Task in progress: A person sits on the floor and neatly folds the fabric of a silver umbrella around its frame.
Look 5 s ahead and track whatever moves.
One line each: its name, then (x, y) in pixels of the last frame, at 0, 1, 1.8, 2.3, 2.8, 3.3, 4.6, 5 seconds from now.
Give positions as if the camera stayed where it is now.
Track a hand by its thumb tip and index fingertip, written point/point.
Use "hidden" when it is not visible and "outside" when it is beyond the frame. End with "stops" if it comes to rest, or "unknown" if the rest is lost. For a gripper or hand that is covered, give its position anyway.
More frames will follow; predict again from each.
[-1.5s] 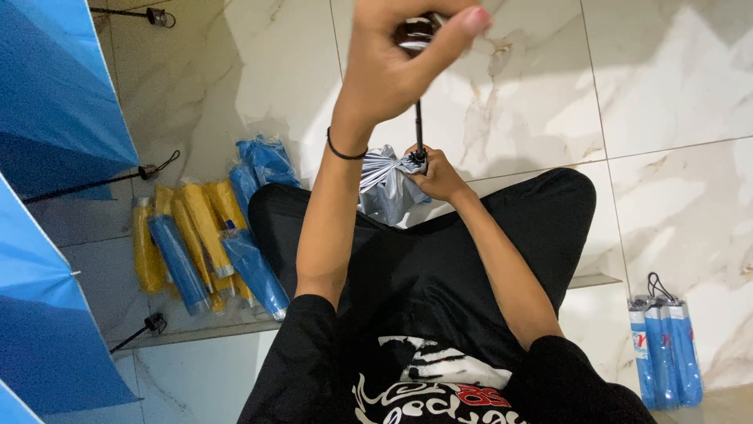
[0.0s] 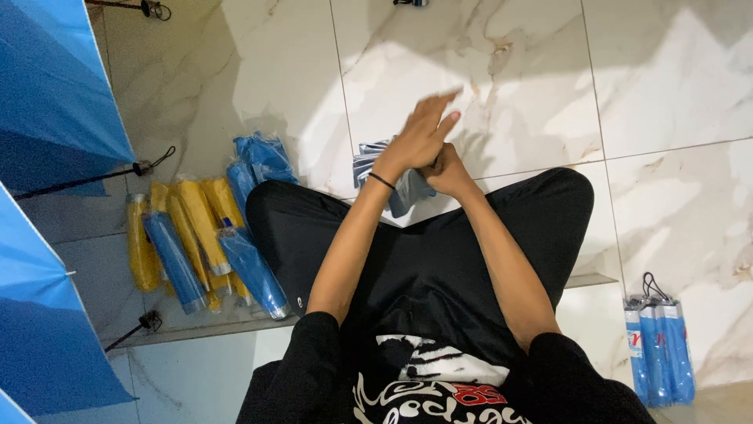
silver and blue folding umbrella: (398, 179) (404, 186) (411, 191) (410, 188) (414, 190) (409, 189) (421, 127) (403, 131)
left hand: (460, 112)/(460, 93) (430, 167)/(440, 138) (447, 150)/(457, 145) (455, 153)/(457, 143) (450, 153)/(453, 131) (437, 160)/(436, 143) (412, 141)/(396, 137) (382, 136)/(375, 138)
right hand: (424, 163)/(421, 171) (412, 169)/(423, 174) (421, 165)/(422, 163) (423, 157)/(429, 166) (432, 169)/(429, 159) (423, 179)/(422, 170) (457, 118)/(454, 129) (419, 149)/(429, 135)

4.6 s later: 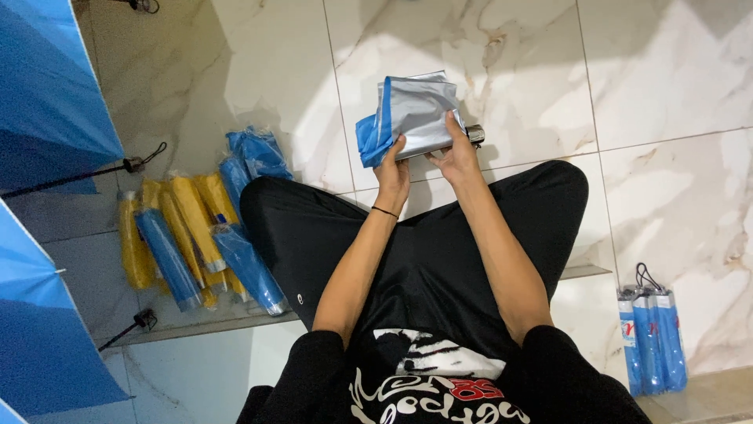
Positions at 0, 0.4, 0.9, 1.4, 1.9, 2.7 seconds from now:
silver and blue folding umbrella: (414, 119) (396, 124) (409, 111) (398, 115) (420, 116) (432, 112)
left hand: (406, 134)/(390, 130) (376, 129)/(368, 131) (391, 130)/(376, 124) (403, 134)/(381, 128) (449, 159)/(409, 132) (448, 161)/(441, 152)
right hand: (450, 109)/(448, 121) (413, 142)/(423, 127) (438, 121)/(441, 121) (419, 133)/(409, 137) (443, 122)/(433, 124) (457, 113)/(445, 114)

